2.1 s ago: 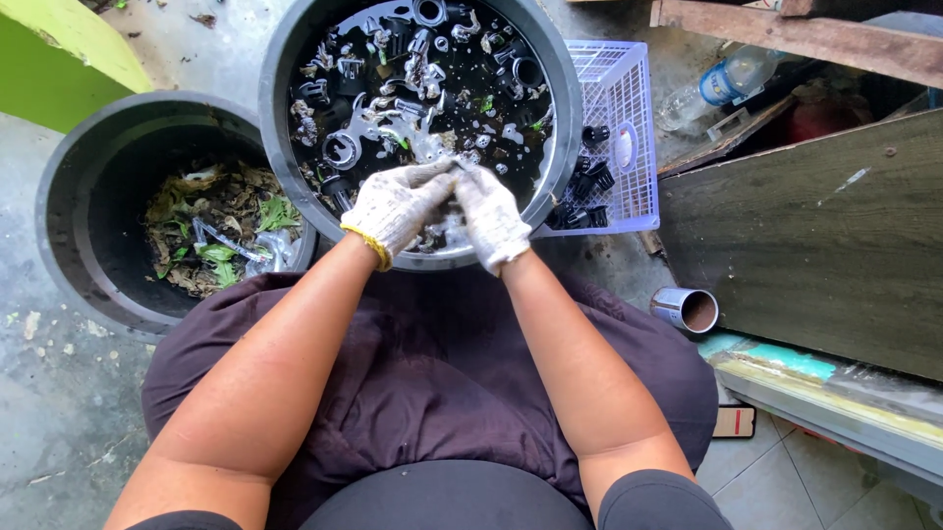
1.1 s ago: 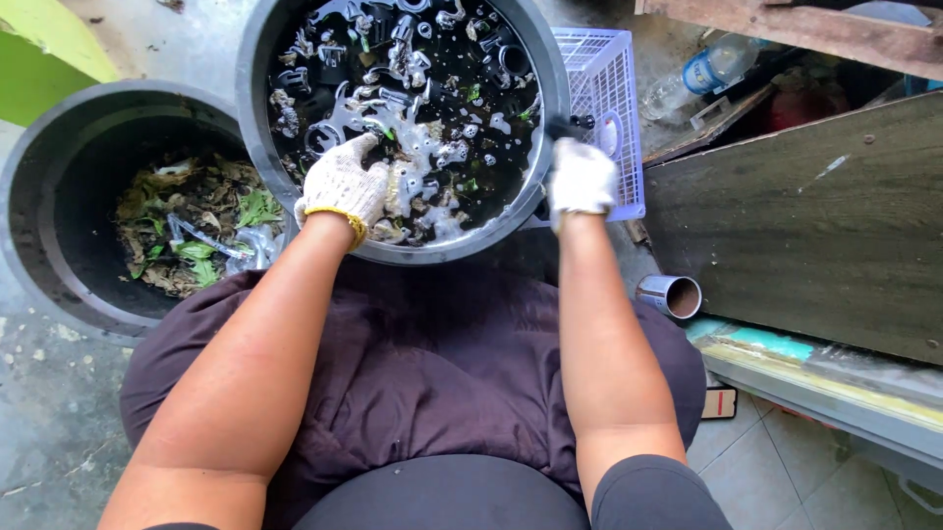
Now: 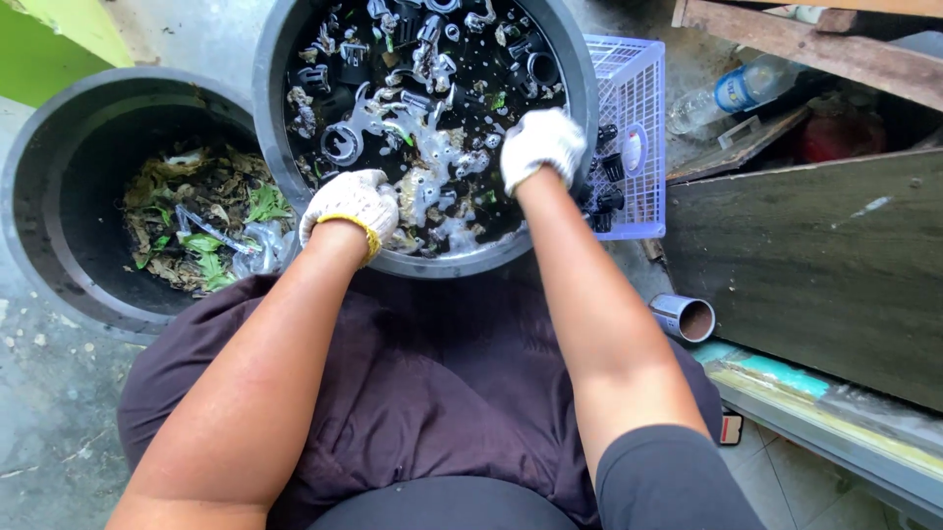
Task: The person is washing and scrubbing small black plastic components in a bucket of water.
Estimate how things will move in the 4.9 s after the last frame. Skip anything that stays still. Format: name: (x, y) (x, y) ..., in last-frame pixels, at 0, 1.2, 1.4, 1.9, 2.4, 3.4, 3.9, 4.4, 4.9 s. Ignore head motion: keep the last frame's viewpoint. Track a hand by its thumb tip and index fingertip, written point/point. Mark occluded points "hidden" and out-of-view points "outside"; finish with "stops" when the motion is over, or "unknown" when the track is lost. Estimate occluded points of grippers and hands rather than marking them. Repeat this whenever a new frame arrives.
small black plastic net pot: (542, 69) (469, 168) (463, 182) (442, 196) (445, 192) (451, 185) (442, 199) (444, 198) (464, 203)
left hand: (386, 188)/(383, 182) (445, 155)/(453, 173) (466, 203)/(460, 173) (428, 171)/(422, 171) (168, 225)/(112, 188) (457, 193)/(454, 170) (465, 210)/(457, 179) (462, 206)/(460, 181) (477, 213)/(472, 194)
right hand: (505, 130)/(524, 138) (484, 180)/(488, 168) (473, 197)/(474, 184) (459, 194)/(460, 187) (503, 209)/(510, 208) (458, 190)/(440, 178) (465, 186)/(448, 181) (465, 187)/(450, 179) (478, 176)/(455, 180)

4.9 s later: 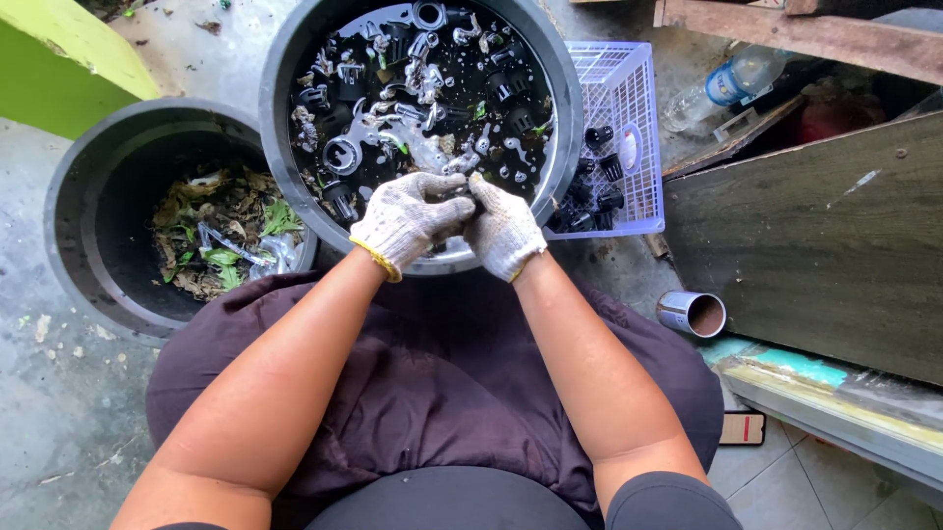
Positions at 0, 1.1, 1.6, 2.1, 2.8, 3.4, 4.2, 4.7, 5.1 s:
small black plastic net pot: (463, 199) (452, 193) (439, 191) (441, 192) (455, 189) (469, 185) (443, 185) stops
left hand: (471, 205)/(468, 189) (440, 171)/(453, 173) (423, 168)/(442, 190) (434, 179)/(435, 182) (416, 175)/(420, 153) (466, 197)/(464, 164) (421, 155)/(432, 172) (446, 185)/(454, 181) (462, 201)/(459, 167)
right hand: (475, 173)/(454, 177) (476, 175)/(456, 179) (443, 190)/(443, 168) (441, 198)/(443, 198) (503, 200)/(513, 203) (483, 183)/(470, 182) (464, 183)/(454, 187) (460, 186)/(451, 166) (471, 176)/(457, 171)

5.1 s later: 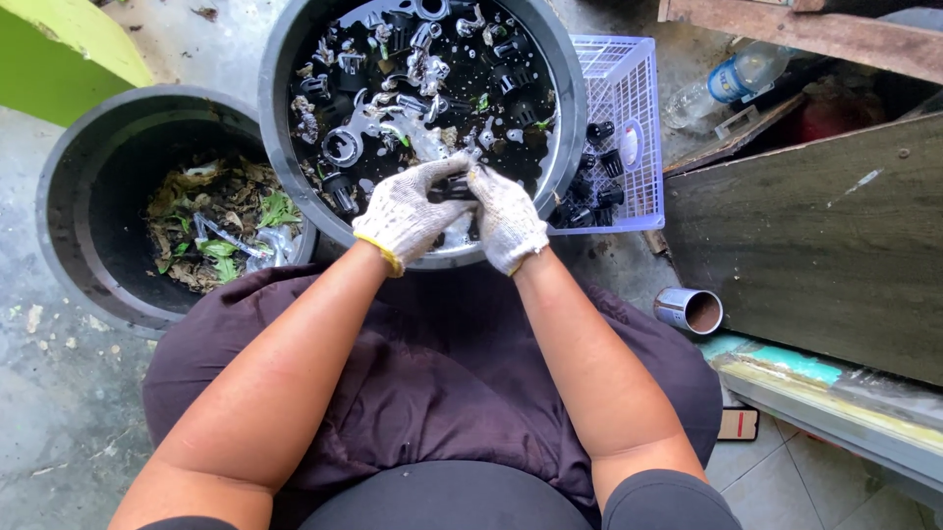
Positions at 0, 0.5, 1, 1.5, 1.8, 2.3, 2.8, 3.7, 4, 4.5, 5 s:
small black plastic net pot: (452, 187) (454, 194) (460, 184) (444, 182) (447, 183) (453, 180) (459, 177) (456, 172) (466, 168) (467, 170) (468, 177)
left hand: (467, 199)/(464, 165) (472, 208)/(470, 171) (455, 183)/(457, 172) (438, 166)/(435, 163) (444, 170)/(437, 168) (423, 152)/(420, 155) (469, 190)/(456, 165) (443, 175)/(438, 165) (444, 161)/(450, 162) (443, 165)/(456, 158) (448, 174)/(452, 165)
right hand: (475, 174)/(461, 168) (473, 180)/(458, 173) (470, 179)/(456, 173) (452, 203)/(457, 189) (455, 202)/(458, 187) (510, 209)/(521, 208) (473, 179)/(477, 183) (463, 188)/(464, 181) (479, 175)/(469, 176) (488, 173)/(480, 175) (488, 177)/(481, 177)

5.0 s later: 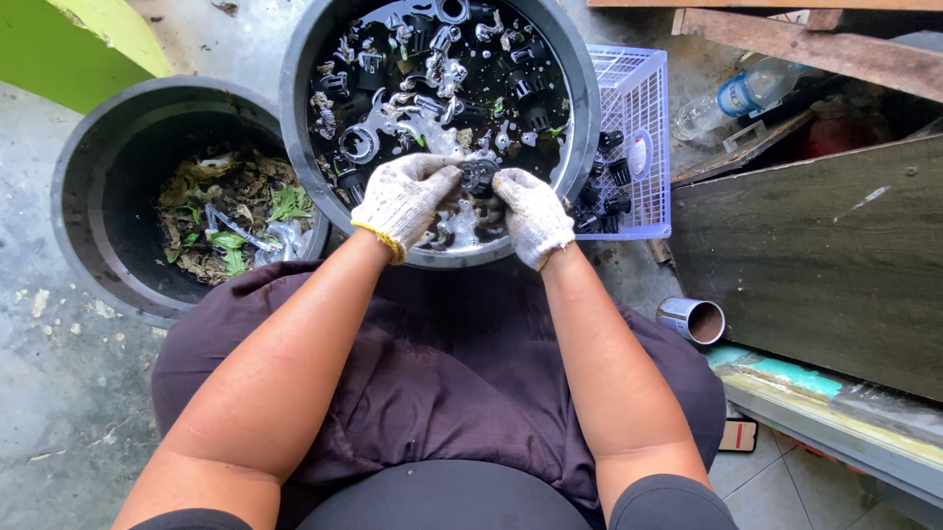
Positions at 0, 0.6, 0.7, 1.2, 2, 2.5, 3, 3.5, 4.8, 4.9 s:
small black plastic net pot: (477, 177) (614, 156) (634, 160) hidden hidden hidden hidden hidden hidden hidden
left hand: (459, 173)/(462, 164) (442, 169)/(434, 162) (442, 170)/(434, 161) (434, 171)/(428, 162) (424, 164)/(418, 153) (469, 189)/(452, 168) (467, 214)/(468, 158) (463, 178)/(470, 191) (483, 198)/(476, 196) (471, 185)/(467, 205)
right hand: (496, 178)/(489, 178) (619, 159)/(616, 164) (631, 163)/(623, 169) (487, 203)/(504, 208) (460, 167)/(469, 169) (457, 197)/(475, 204) (474, 189)/(468, 172) (479, 184)/(467, 170) (486, 180)/(459, 185) (488, 178)/(466, 177)

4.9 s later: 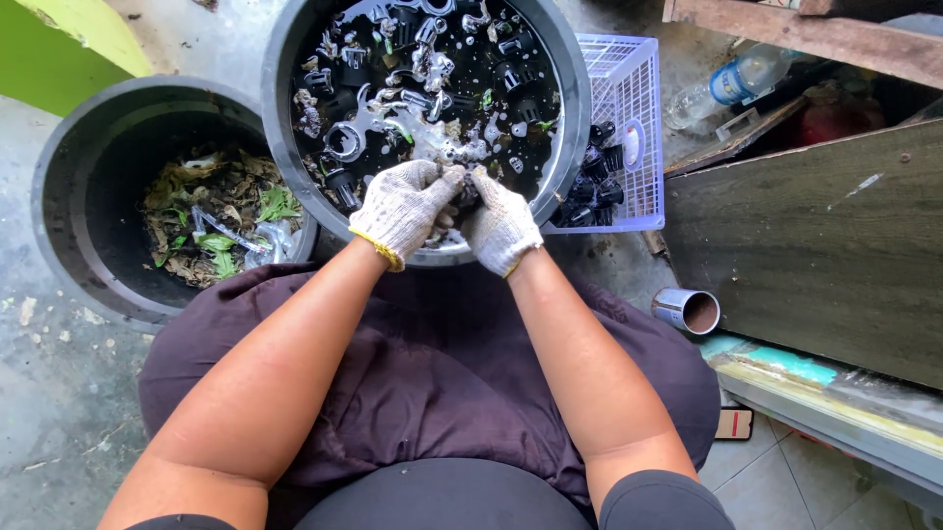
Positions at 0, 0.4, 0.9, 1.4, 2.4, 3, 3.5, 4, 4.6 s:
small black plastic net pot: (463, 193) (451, 184) (443, 174) (459, 170) (455, 176) (502, 174) (489, 160) (468, 167) (611, 145)
left hand: (460, 176)/(457, 197) (446, 168)/(455, 179) (424, 150)/(427, 153) (446, 164)/(454, 151) (437, 165)/(433, 166) (404, 152)/(394, 130) (428, 141)/(418, 154) (420, 148)/(404, 163) (412, 161)/(398, 141)
right hand: (478, 169)/(455, 168) (467, 180)/(445, 177) (457, 185)/(458, 181) (480, 177)/(466, 172) (474, 177)/(466, 176) (520, 179)/(535, 188) (514, 161)/(504, 158) (482, 174)/(485, 169) (609, 149)/(622, 146)

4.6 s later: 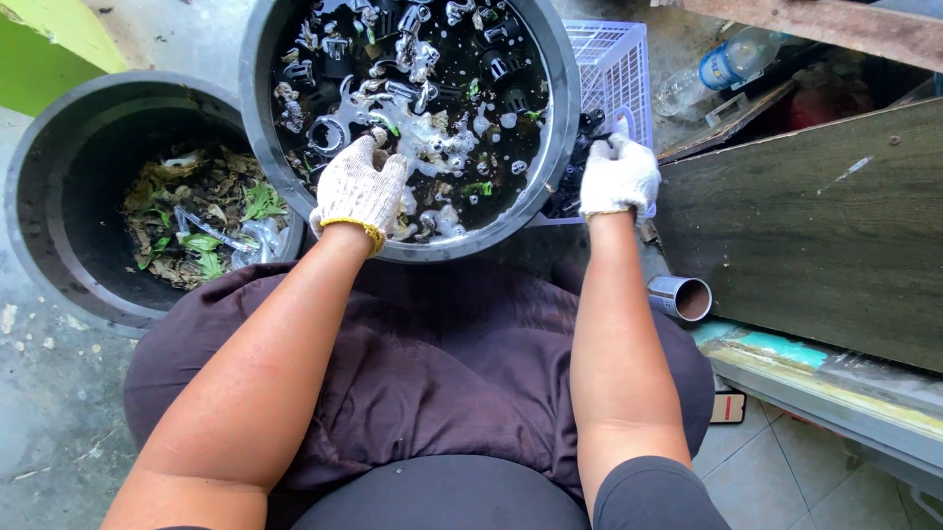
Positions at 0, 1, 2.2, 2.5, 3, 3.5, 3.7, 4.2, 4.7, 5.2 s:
small black plastic net pot: (446, 97) (414, 78) (451, 169) (441, 167) (456, 152) (516, 130) (495, 137) (470, 139) (436, 162) (439, 174)
left hand: (400, 159)/(385, 139) (391, 160)/(371, 153) (436, 179)/(427, 177) (425, 181)/(418, 185) (424, 177)/(417, 184) (189, 177)/(145, 191) (186, 170)/(137, 203) (378, 150)/(370, 135) (442, 182)/(443, 160) (423, 156)/(416, 162)
right hand: (599, 141)/(613, 138) (429, 85)/(437, 88) (449, 173)/(449, 167) (437, 172)/(456, 171) (453, 153)/(476, 155) (500, 135)/(511, 135) (471, 161)/(492, 164) (479, 141)/(466, 153) (457, 163)/(439, 161) (463, 157)/(447, 154)

